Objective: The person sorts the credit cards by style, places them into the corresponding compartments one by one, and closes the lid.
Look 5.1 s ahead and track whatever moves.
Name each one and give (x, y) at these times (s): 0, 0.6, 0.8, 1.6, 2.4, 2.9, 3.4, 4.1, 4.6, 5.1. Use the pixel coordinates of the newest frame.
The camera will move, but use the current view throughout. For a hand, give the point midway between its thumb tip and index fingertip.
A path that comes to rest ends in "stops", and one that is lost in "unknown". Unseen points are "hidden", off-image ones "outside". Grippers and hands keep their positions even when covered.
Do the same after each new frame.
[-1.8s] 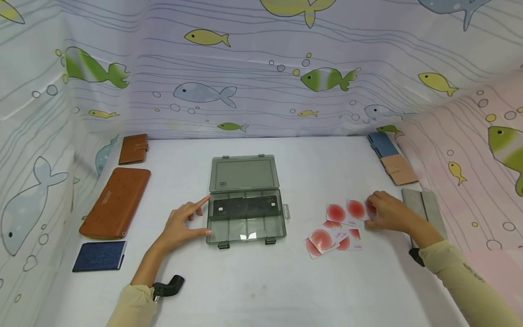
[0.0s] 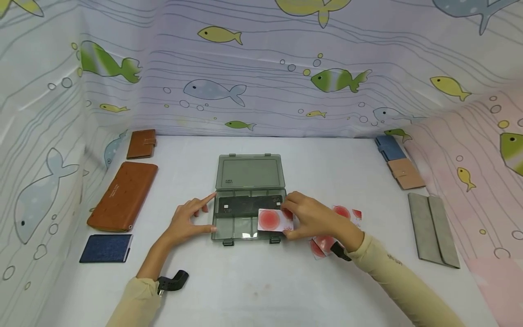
white card with red circles: (275, 220) (252, 226) (247, 225) (232, 228) stops
white card with red circles: (347, 215) (347, 215) (347, 215) (347, 215) (347, 216) (346, 216) (347, 217) (344, 216) (310, 216) (280, 220)
right hand: (280, 223) (256, 227) (252, 228) (230, 226) (316, 215) (346, 221) (354, 224) (352, 223) (320, 222) (288, 223)

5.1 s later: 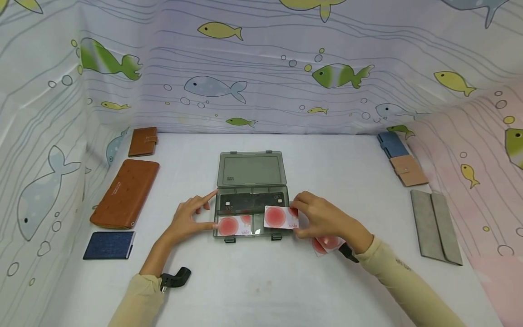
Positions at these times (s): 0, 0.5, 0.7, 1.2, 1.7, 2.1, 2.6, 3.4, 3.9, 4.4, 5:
white card with red circles: (281, 217) (272, 223) stops
white card with red circles: (331, 242) (332, 239) (332, 238) (333, 236) (334, 235) (331, 233) (330, 233) (302, 222) (261, 222) (234, 223) (235, 225)
right hand: (290, 221) (280, 222) (287, 222) (328, 231) (337, 233) (336, 233) (336, 236) (311, 227) (271, 223) (243, 225) (275, 222)

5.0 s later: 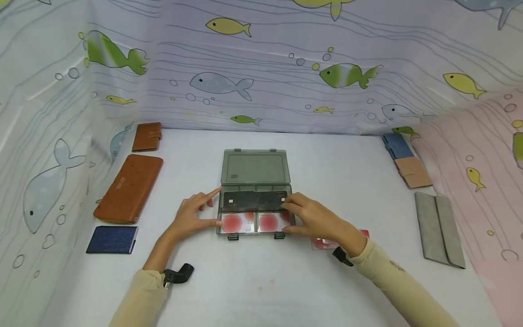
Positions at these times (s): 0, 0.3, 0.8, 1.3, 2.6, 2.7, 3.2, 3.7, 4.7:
white card with red circles: hidden hidden (338, 233) (338, 233) (304, 222) (298, 221) (280, 219) (274, 221) (274, 221)
right hand: (279, 221) (309, 225) (339, 237) (342, 238) (310, 226) (303, 225) (286, 222) (287, 222) (331, 241)

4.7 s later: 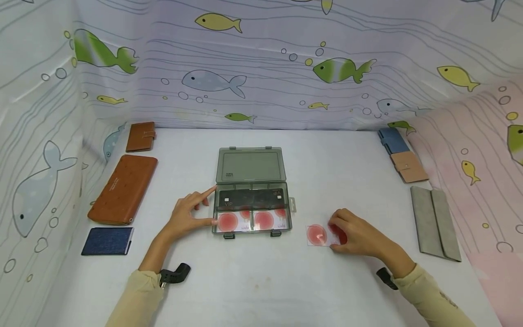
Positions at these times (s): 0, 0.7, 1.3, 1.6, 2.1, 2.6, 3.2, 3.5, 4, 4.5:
white card with red circles: (323, 235) (319, 229) (273, 219) (255, 218) (233, 221) stops
right hand: (327, 238) (324, 234) (279, 221) (259, 221) (236, 220) (266, 215) (340, 234) (355, 239) stops

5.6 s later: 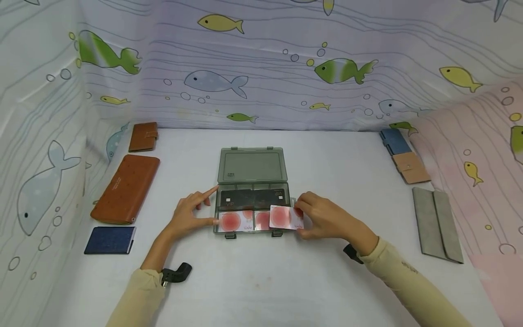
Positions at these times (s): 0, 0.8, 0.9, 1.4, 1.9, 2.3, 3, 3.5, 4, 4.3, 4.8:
translucent gray-green compartment box with lid: (253, 193) (253, 193) (253, 193) (253, 193) (253, 188) (254, 200) (253, 206) stops
white card with red circles: (287, 218) (270, 220) stops
left hand: (213, 205) (213, 205) (212, 205) (210, 187) (212, 171) (207, 180) (220, 225) (223, 229) stops
right hand: (295, 221) (282, 213) (283, 209) (283, 180) (280, 164) (293, 178) (279, 213) (278, 218) (278, 226) stops

